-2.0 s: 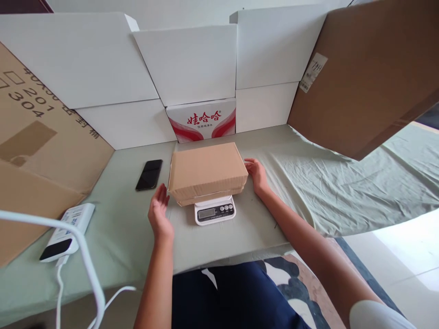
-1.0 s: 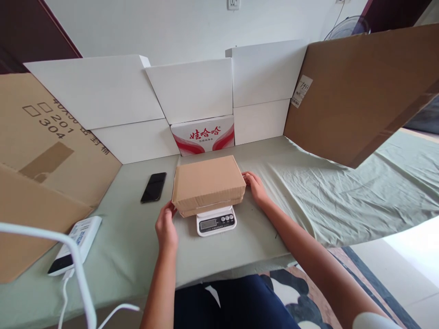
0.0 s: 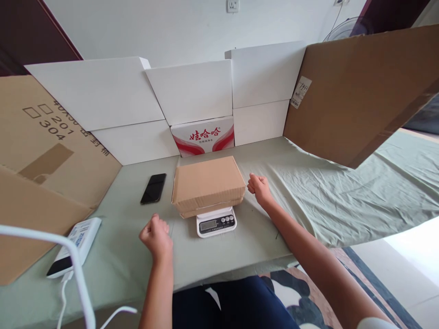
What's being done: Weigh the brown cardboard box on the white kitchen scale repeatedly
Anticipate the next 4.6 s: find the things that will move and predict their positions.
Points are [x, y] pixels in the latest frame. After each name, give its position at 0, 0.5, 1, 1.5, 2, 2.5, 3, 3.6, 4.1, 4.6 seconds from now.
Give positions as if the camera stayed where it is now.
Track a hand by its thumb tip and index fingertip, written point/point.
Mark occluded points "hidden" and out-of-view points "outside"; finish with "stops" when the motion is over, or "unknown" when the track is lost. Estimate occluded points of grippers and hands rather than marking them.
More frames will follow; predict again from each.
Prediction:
small brown cardboard box: [209, 186] [209, 186] [209, 186] [209, 182] [206, 160] [206, 163] [206, 164] [206, 167] [207, 184] [207, 184]
left hand: [160, 214]/[151, 233] [153, 217]/[145, 235] [150, 214]/[152, 226] [171, 206]/[177, 196] [179, 171]/[184, 170] [167, 173]/[181, 168] [174, 172]/[181, 169] [183, 191]/[183, 182] [185, 213]/[182, 197] [186, 214]/[182, 198]
right hand: [247, 172]/[260, 185] [249, 173]/[261, 185] [255, 172]/[258, 181] [247, 177]/[235, 171] unknown

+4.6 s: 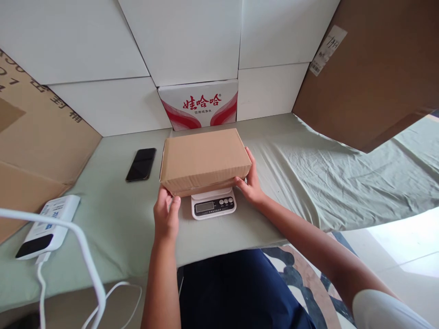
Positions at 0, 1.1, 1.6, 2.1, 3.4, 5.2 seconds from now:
small brown cardboard box: [204, 162] [204, 160] [205, 161] [206, 135] stops
right hand: [234, 179]/[243, 148] [256, 151]/[247, 155] [257, 158]/[245, 144] [247, 145]/[248, 119] [231, 137]/[235, 125] [225, 145]/[230, 127]

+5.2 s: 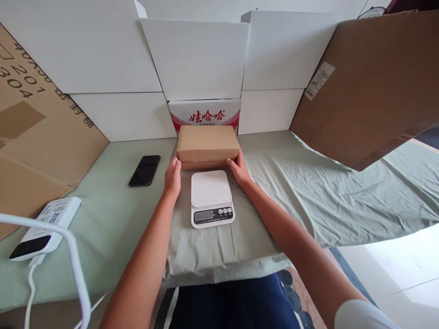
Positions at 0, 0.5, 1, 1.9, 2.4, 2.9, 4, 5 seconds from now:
small brown cardboard box: [208, 146] [205, 174] [205, 174] [201, 176] [205, 142] [204, 148] [211, 169] [209, 165]
right hand: [227, 157]/[232, 141] [235, 198]/[244, 167] [236, 193]/[244, 163] [253, 180]/[247, 164] [231, 148]/[235, 132] [246, 147]/[246, 136] [247, 196]/[254, 166] [245, 187]/[251, 157]

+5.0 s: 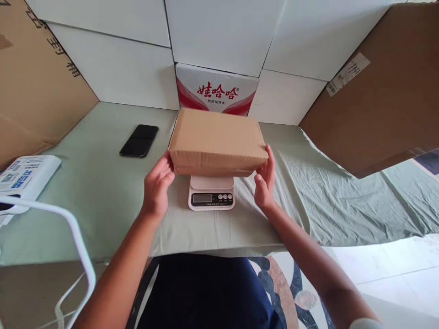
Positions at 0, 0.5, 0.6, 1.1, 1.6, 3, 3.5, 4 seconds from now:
small brown cardboard box: [217, 143] [213, 128] [213, 128] [218, 118] [222, 149] [217, 123] [217, 128] [219, 122]
left hand: [173, 166]/[174, 145] [177, 135]/[178, 128] [174, 134]/[174, 128] [180, 144]/[184, 128] [173, 191]/[177, 161] [183, 140]/[191, 133] [184, 142]/[186, 135] [190, 146]/[194, 133]
right hand: [255, 174]/[266, 143] [244, 138]/[249, 124] [247, 137]/[252, 125] [244, 148]/[253, 125] [252, 185]/[266, 156] [249, 138]/[253, 118] [247, 143]/[254, 126] [246, 144]/[256, 121]

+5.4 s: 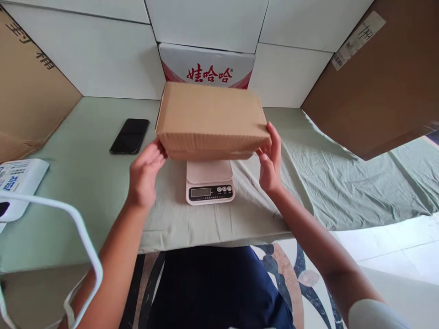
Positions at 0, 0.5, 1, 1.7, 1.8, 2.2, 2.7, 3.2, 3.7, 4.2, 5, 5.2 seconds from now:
small brown cardboard box: [212, 122] [206, 119] [208, 117] [213, 129] [213, 138] [211, 145] [215, 115] [209, 118] [210, 117] [208, 110] [210, 144] [210, 144]
left hand: [161, 159]/[163, 136] [156, 128]/[161, 119] [176, 133]/[179, 125] [159, 172]/[164, 148] [158, 183]/[165, 160] [147, 188]/[159, 166] [149, 151]/[162, 133] [171, 126]/[178, 123] [170, 124]/[177, 119] [164, 130]/[170, 122] [153, 178]/[163, 159] [151, 180]/[158, 157]
right hand: [260, 154]/[265, 122] [246, 128]/[253, 111] [237, 131]/[242, 112] [249, 163]/[264, 131] [250, 173]/[265, 141] [256, 171]/[261, 142] [265, 142]/[265, 114] [241, 125]/[241, 111] [241, 125]/[244, 111] [244, 133]/[250, 107] [254, 164]/[254, 138] [256, 164]/[260, 136]

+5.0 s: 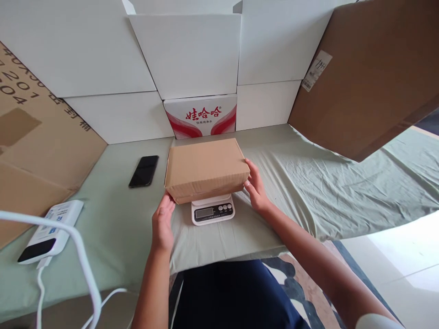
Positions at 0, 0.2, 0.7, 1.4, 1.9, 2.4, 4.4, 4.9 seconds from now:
small brown cardboard box: [206, 170] [207, 170] [205, 161] [204, 147] [203, 147] [203, 147] [203, 147] [201, 139]
left hand: [162, 205]/[170, 187] [161, 206]/[166, 186] [160, 190]/[168, 174] [171, 155]/[176, 153] [173, 156]/[179, 153] [165, 156]/[173, 153] [175, 157]/[182, 158] [172, 161]/[178, 159]
right hand: [244, 182]/[242, 160] [246, 181]/[247, 158] [247, 172]/[244, 149] [227, 147]/[232, 133] [226, 148]/[226, 136] [231, 146]/[234, 135] [230, 146]/[227, 138] [226, 159]/[234, 134]

